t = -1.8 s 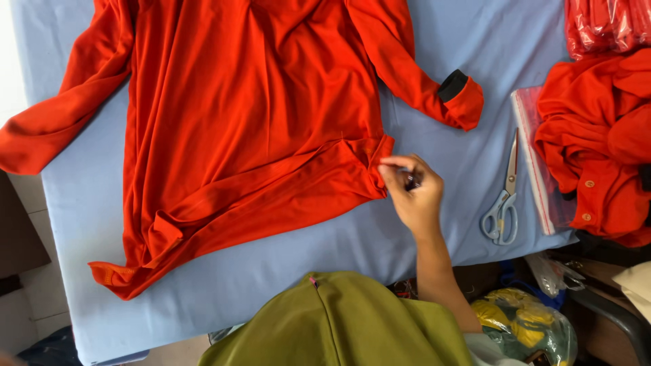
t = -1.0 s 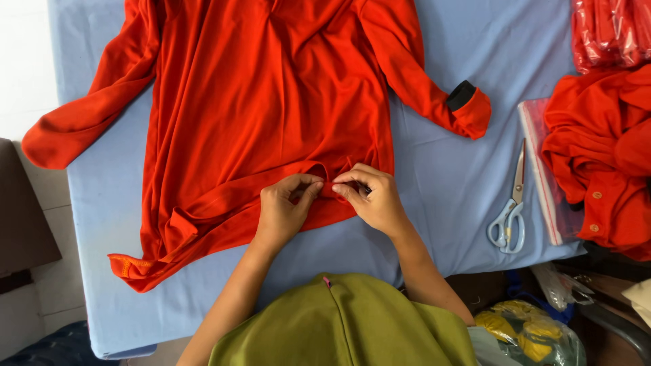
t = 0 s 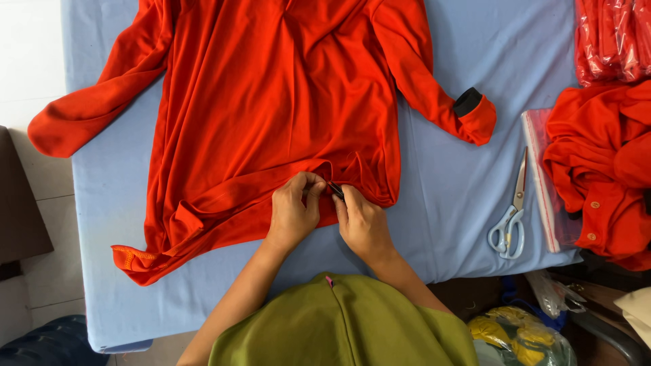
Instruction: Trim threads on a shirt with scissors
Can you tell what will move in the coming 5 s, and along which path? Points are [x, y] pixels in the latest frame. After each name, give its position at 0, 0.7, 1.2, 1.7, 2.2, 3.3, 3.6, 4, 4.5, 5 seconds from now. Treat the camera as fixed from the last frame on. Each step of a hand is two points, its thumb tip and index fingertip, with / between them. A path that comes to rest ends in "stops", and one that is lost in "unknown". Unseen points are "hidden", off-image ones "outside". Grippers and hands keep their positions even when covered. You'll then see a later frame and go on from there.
small black thread snips: [337, 191] [338, 191] [342, 191] [342, 191] [422, 189] [386, 190] [388, 193] [379, 213] [368, 215] [343, 211]
left hand: [320, 181]/[321, 186] [325, 182]/[325, 188] [330, 184]/[329, 189] [329, 185]/[330, 190] [242, 214]/[263, 222] [343, 205]/[344, 190] [344, 210]/[337, 198] [335, 201]/[336, 205] [323, 196]/[323, 187] [310, 195]/[314, 196]
right hand: [336, 197]/[340, 193] [334, 195]/[340, 188] [338, 196]/[343, 188] [341, 196]/[345, 187] [414, 175]/[399, 193] [364, 185]/[358, 183] [361, 190]/[357, 188] [351, 198]/[347, 199] [340, 201]/[337, 201] [328, 212]/[327, 194]

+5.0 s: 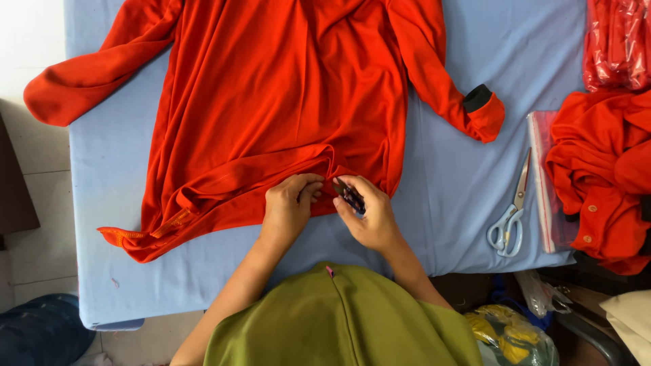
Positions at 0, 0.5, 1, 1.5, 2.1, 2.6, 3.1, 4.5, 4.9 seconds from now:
small black thread snips: [351, 197] [336, 197] [332, 198] [330, 192] [342, 196] [415, 147] [460, 219] [468, 253] [385, 176]
left hand: [317, 179]/[321, 181] [312, 188]/[312, 189] [311, 187]/[309, 191] [316, 190]/[315, 194] [306, 190]/[311, 198] unknown
right hand: [336, 197]/[336, 179] [331, 202]/[336, 193] [329, 203]/[336, 196] [331, 198]/[337, 192] [335, 199]/[344, 192] [410, 147]/[407, 137] [429, 221]/[432, 220] [438, 253]/[440, 255] [365, 165]/[372, 165]

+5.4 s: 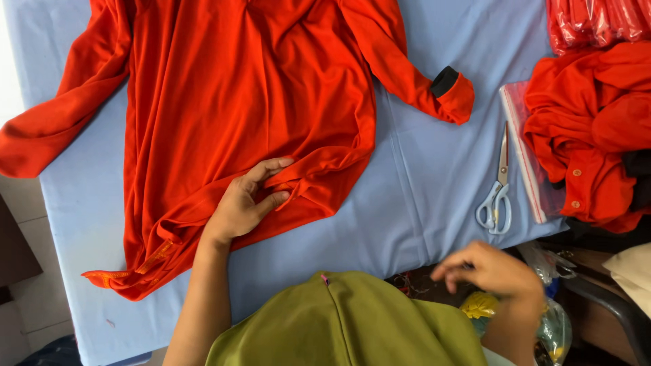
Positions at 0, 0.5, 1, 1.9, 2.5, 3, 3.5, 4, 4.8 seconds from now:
small black thread snips: [466, 267] [407, 219] [349, 204] [357, 192] [360, 206] [347, 211] [352, 212] [347, 209] [356, 207]
left hand: [287, 193]/[291, 162] [295, 199]/[304, 182] [308, 198]/[308, 191] [316, 199]/[321, 199] [318, 196]/[320, 203] [326, 200]/[327, 209] stops
right hand: [443, 272]/[435, 276] [371, 208]/[376, 197] [325, 199]/[321, 204] [338, 200]/[331, 196] [344, 203]/[339, 200] [336, 207]/[335, 208] [338, 206]/[340, 209] [334, 206]/[339, 209] [342, 202]/[345, 207]

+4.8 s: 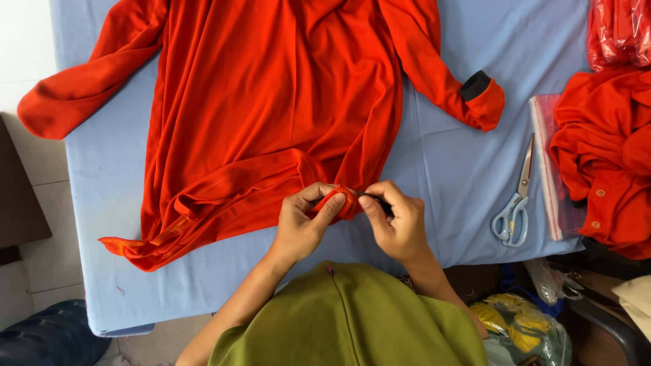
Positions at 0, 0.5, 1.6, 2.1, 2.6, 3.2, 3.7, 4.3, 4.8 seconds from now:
small black thread snips: [377, 202] [366, 205] [367, 206] [390, 210] [399, 209] [374, 214] [370, 210] [391, 216] [396, 209]
left hand: [347, 193]/[349, 202] [345, 188]/[349, 200] [344, 187]/[348, 206] [349, 190]/[352, 211] [346, 190]/[349, 208] [349, 190]/[351, 208] [353, 191]/[355, 208] [347, 193]/[350, 225] [354, 221]/[357, 191]
right hand: [364, 195]/[366, 201] [357, 206]/[367, 200] [355, 208]/[365, 199] [357, 196]/[358, 202] [375, 207]/[377, 200] [362, 213]/[370, 212] [360, 210]/[369, 210] [358, 210]/[371, 192] [438, 234]/[429, 246]

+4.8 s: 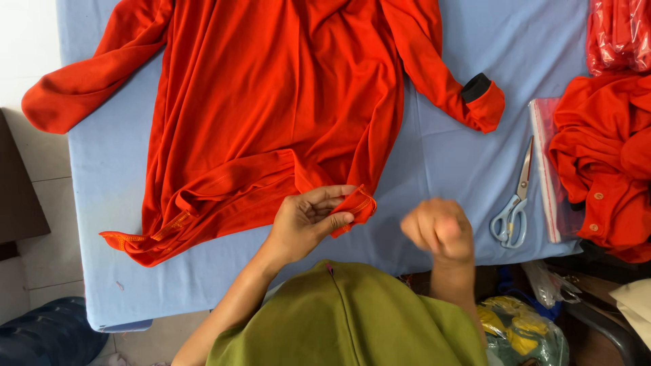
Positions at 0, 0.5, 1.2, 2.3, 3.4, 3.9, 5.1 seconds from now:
small black thread snips: [395, 206] [400, 200] [397, 192] [394, 192] [441, 185] [433, 181] [376, 210]
left hand: [354, 218]/[357, 188] [347, 200]/[345, 198] [308, 183]/[305, 189] [298, 198]/[306, 205] [308, 221]/[311, 213] [361, 203]/[359, 203] [359, 203]/[356, 202]
right hand: [436, 231]/[428, 243] [374, 196]/[370, 206] [365, 199]/[363, 198] [374, 188]/[371, 184] [417, 176]/[416, 174] [415, 174]/[416, 174] [370, 209]/[377, 208]

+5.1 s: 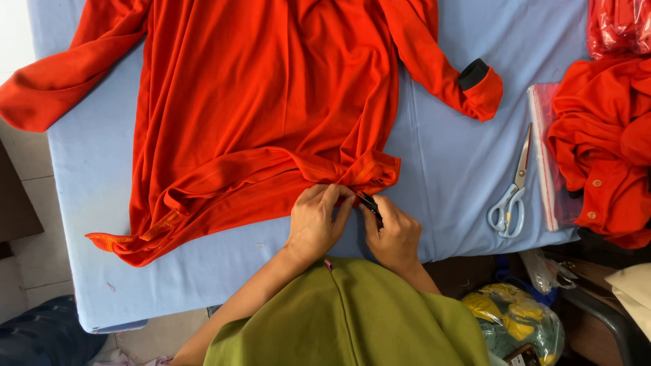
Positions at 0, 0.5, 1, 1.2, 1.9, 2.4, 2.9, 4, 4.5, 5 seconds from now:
red long-sleeved shirt: [267, 89] [266, 91] [266, 90] [268, 90] [255, 92] [249, 105] [256, 116] [264, 113] [292, 68] [304, 68]
small black thread snips: [369, 204] [364, 204] [371, 202] [403, 201] [388, 204] [472, 200] [455, 194] [500, 181] [514, 154] [437, 155]
left hand: [352, 197]/[349, 197] [354, 199]/[351, 199] [347, 197]/[347, 198] [316, 197]/[324, 198] outside [93, 230]/[108, 242] [92, 240]/[116, 238] [68, 247]/[84, 243] outside/[4, 79] [182, 105]/[167, 73]
right hand: [363, 203]/[371, 202] [362, 205]/[367, 203] [367, 202]/[369, 204] [388, 197]/[389, 201] [368, 199]/[370, 192] [467, 184]/[452, 189] [428, 187]/[437, 184] [478, 181]/[485, 172] [502, 151]/[509, 159] [422, 142]/[434, 121]

